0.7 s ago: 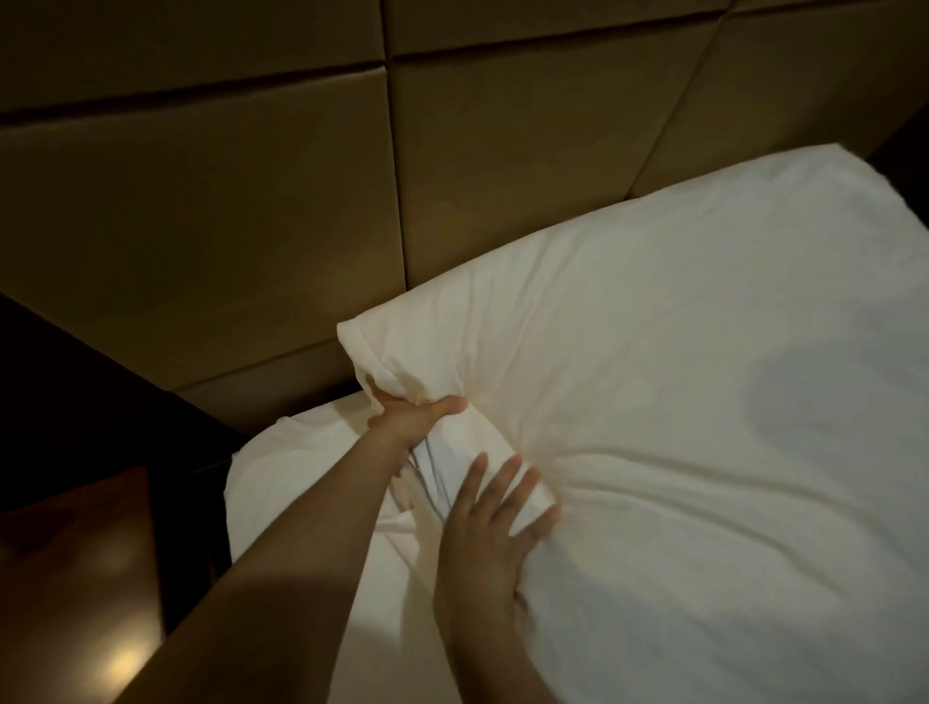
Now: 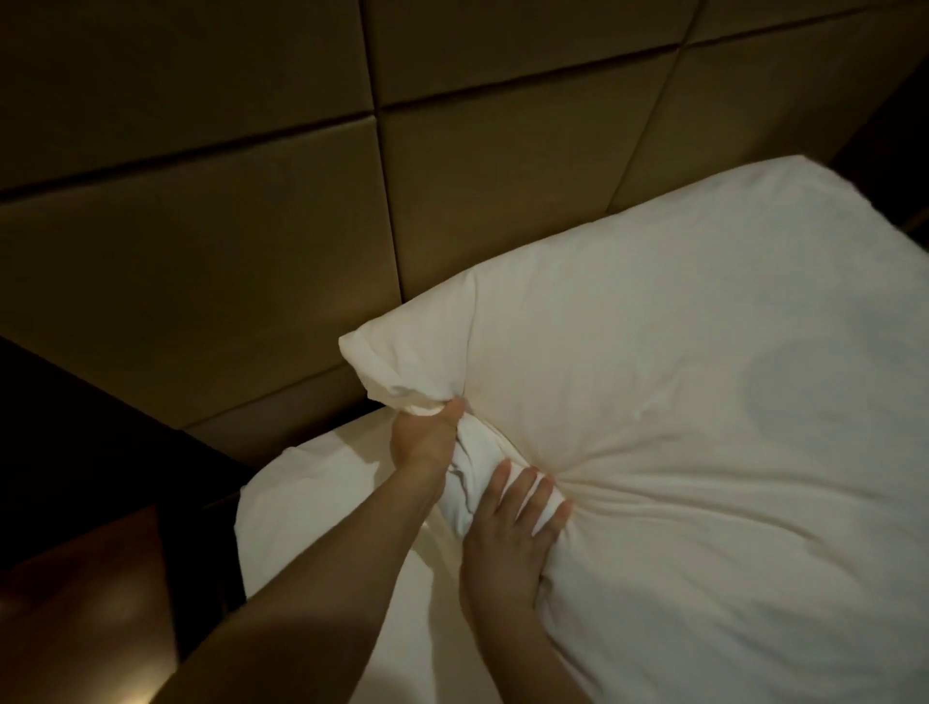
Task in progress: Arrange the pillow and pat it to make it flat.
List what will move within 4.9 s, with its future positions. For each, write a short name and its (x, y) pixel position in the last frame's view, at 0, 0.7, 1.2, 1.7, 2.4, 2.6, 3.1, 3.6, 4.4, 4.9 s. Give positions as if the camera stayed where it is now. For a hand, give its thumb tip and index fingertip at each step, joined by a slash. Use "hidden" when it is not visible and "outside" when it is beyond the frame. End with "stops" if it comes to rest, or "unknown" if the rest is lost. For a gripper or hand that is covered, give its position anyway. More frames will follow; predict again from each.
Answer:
white pillow: (690, 399) (745, 396) (691, 384) (738, 374) (697, 411) (682, 432) (695, 313) stops
left hand: (462, 399)/(450, 415) (495, 277)/(424, 225) (703, 321)/(668, 248) (841, 393)/(816, 318) (739, 402)/(692, 326) (695, 439)/(653, 367) outside/(925, 435) unknown
right hand: (496, 520)/(504, 495) (519, 446)/(526, 426) (845, 384)/(880, 341) outside (802, 365)/(816, 318) (761, 413)/(770, 370) outside unknown

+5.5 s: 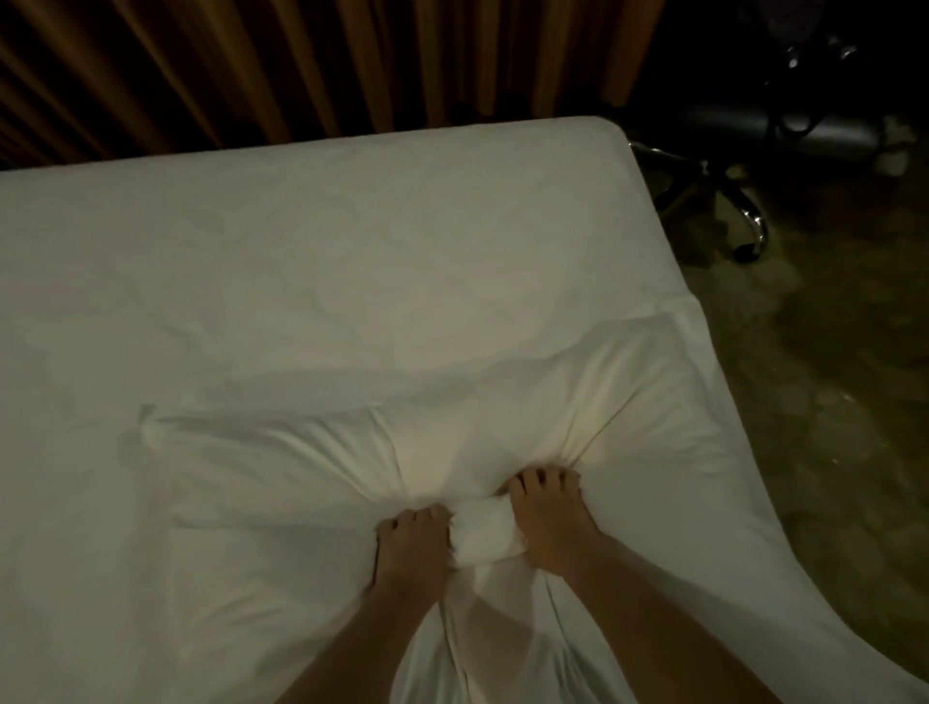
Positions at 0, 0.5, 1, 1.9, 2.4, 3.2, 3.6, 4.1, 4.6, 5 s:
white pillow with flanged edge: (472, 544) (436, 566) outside hidden outside outside outside outside outside outside
left hand: (450, 562)/(438, 529) (370, 558)/(375, 531) unknown
right hand: (541, 537)/(525, 484) (482, 528)/(473, 496) outside unknown

